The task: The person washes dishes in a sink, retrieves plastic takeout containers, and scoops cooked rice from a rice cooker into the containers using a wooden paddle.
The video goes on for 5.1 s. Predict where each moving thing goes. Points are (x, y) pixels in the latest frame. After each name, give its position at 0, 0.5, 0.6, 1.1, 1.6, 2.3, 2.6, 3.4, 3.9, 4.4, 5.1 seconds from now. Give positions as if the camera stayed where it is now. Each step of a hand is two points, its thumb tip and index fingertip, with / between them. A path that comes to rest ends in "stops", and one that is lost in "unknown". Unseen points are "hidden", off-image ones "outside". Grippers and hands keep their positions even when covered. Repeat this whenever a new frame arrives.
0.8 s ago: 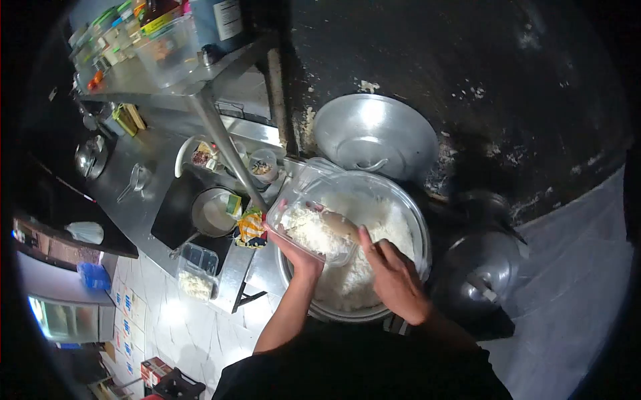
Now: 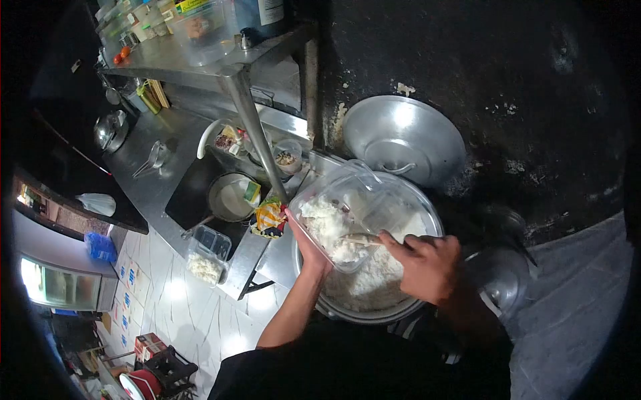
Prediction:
clear plastic takeout container with rice: (339, 216) (335, 218) (335, 217) (322, 210) (314, 210) (330, 208) (329, 218) (344, 234) (343, 234) (326, 231) (328, 230)
wooden rice paddle: (367, 239) (354, 238) (353, 232) (334, 236) (333, 233) (339, 219) (335, 226) (343, 216) (339, 227) (346, 231) (351, 264)
left hand: (285, 210)/(314, 193) (281, 219)/(307, 199) (280, 217)/(306, 197) (271, 224)/(290, 200) (264, 232)/(282, 204) (275, 230)/(291, 202) (270, 234)/(290, 208) (285, 230)/(313, 214) (283, 230)/(310, 211) (269, 234)/(293, 212) (261, 232)/(297, 211)
right hand: (403, 265)/(385, 232) (377, 262)/(364, 228) (380, 254)/(363, 220) (362, 259)/(340, 231) (361, 256)/(344, 225) (364, 251)/(351, 210) (376, 253)/(349, 222) (386, 244)/(356, 210) (373, 259)/(359, 223) (377, 269)/(360, 230) (382, 284)/(359, 258)

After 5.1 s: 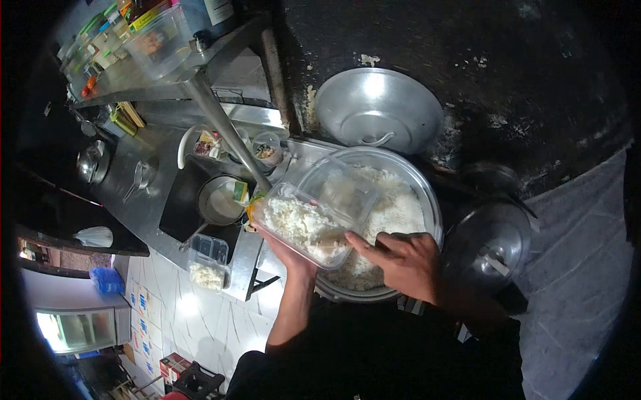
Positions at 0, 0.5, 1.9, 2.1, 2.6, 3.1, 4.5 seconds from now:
clear plastic takeout container with rice: (314, 213) (312, 215) (260, 285) (250, 295) (256, 266) (240, 265) (237, 271)
wooden rice paddle: (340, 242) (333, 244) (374, 205) (390, 219) (371, 230) stops
clear plastic takeout container with rice: (207, 263) (207, 263) (207, 263) (207, 263) (207, 263) (207, 263) (214, 331)
left hand: (248, 226)/(281, 199) (253, 217)/(279, 197) (221, 306)/(239, 282) (212, 304)/(231, 290) (230, 276)/(245, 266) (218, 296)/(219, 295) (180, 346)/(195, 337)
right hand: (378, 258)/(347, 234) (372, 266)/(344, 233) (376, 220)/(379, 222) (388, 235)/(392, 236) (331, 253)/(338, 239) (252, 282)/(252, 276) (213, 332)/(211, 325)

